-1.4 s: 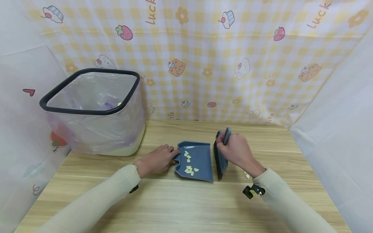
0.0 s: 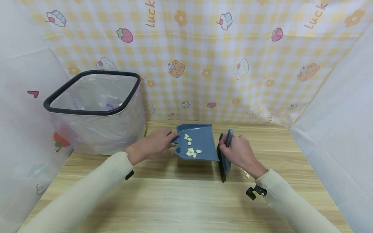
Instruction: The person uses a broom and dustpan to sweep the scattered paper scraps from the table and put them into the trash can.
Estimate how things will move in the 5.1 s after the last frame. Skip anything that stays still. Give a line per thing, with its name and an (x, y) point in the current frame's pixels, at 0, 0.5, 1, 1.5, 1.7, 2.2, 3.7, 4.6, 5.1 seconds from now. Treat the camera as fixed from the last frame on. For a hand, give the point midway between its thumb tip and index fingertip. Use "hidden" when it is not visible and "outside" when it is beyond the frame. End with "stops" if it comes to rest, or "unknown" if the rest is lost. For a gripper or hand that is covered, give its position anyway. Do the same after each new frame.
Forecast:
blue plastic dustpan: (196, 142) (195, 133) (191, 118) (173, 98) (165, 94) (143, 85) (90, 84) (99, 83) (99, 82)
bunch of pale yellow paper scraps: (191, 148) (189, 140) (186, 126) (170, 105) (161, 100) (141, 91) (89, 94) (103, 102) hidden
left hand: (175, 141) (171, 133) (165, 118) (147, 98) (137, 93) (113, 87) (55, 90) (65, 85) (63, 83)

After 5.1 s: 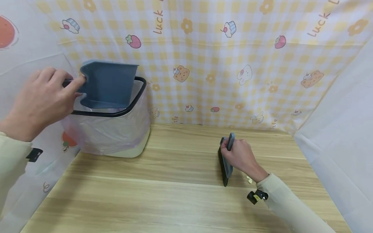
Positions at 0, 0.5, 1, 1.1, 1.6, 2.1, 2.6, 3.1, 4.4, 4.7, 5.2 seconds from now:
blue plastic dustpan: (108, 85) (99, 78) (101, 80) (103, 80) (123, 88) (147, 97) (159, 102) (164, 104) (190, 147) (193, 153) (196, 160)
left hand: (75, 85) (65, 81) (64, 84) (66, 83) (91, 93) (116, 99) (127, 103) (133, 105) (167, 143) (170, 150) (175, 158)

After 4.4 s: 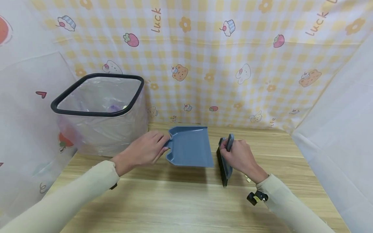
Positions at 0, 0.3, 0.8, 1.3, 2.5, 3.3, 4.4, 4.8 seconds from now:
blue plastic dustpan: (189, 146) (192, 152) (195, 160) (196, 163) stops
blue hand brush with black bristles: (226, 161) (226, 161) (225, 161) (228, 160) (267, 166) (251, 165) (224, 158) (215, 157)
few pale yellow paper scraps: (248, 179) (248, 179) (248, 179) (248, 179) (248, 179) (248, 176) (222, 170) (212, 169)
left hand: (166, 143) (169, 149) (174, 157) (176, 161) stops
right hand: (224, 151) (224, 151) (224, 151) (227, 149) (264, 156) (246, 154) (219, 148) (208, 148)

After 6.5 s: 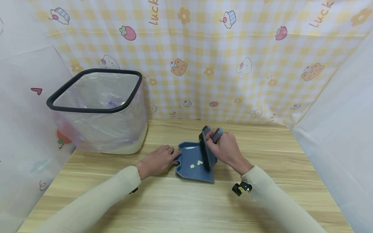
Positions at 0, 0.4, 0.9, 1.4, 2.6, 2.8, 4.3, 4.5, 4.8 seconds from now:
blue plastic dustpan: (195, 162) (195, 161) (195, 161) (195, 161) (196, 146) (197, 143) (189, 114) (187, 109) (185, 102)
blue hand brush with black bristles: (208, 150) (218, 150) (230, 157) (229, 158) stops
few pale yellow paper scraps: (196, 164) (196, 164) (196, 164) (197, 163) (197, 149) (198, 147) (191, 117) (190, 112) (187, 106)
left hand: (176, 159) (176, 159) (176, 159) (176, 158) (174, 144) (174, 142) (162, 112) (160, 107) (157, 100)
right hand: (208, 140) (218, 140) (229, 145) (228, 148) stops

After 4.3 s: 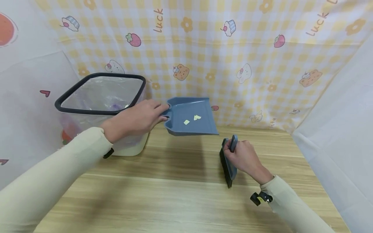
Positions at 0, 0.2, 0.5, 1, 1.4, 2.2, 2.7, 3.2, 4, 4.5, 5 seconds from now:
blue plastic dustpan: (191, 116) (189, 112) (187, 105) (179, 99) (168, 91) (136, 83) (116, 82) (102, 84) (100, 79) (99, 73) (99, 75)
few pale yellow paper scraps: (192, 120) (191, 115) (189, 109) (182, 102) (171, 94) (140, 87) (122, 85) (108, 87) (118, 103) hidden hidden
left hand: (165, 114) (163, 110) (160, 103) (151, 95) (138, 88) (105, 85) (86, 85) (71, 85) (66, 79) (64, 75) (63, 75)

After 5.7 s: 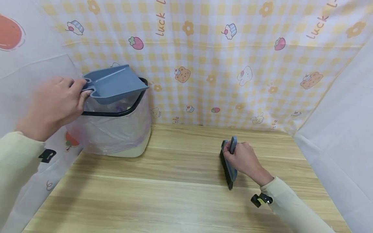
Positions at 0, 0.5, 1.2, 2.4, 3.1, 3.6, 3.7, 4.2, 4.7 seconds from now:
blue plastic dustpan: (114, 84) (129, 90) (160, 102) (190, 139) (197, 160) (201, 164) stops
left hand: (81, 89) (98, 94) (128, 105) (165, 139) (175, 157) (180, 160) (181, 160) stops

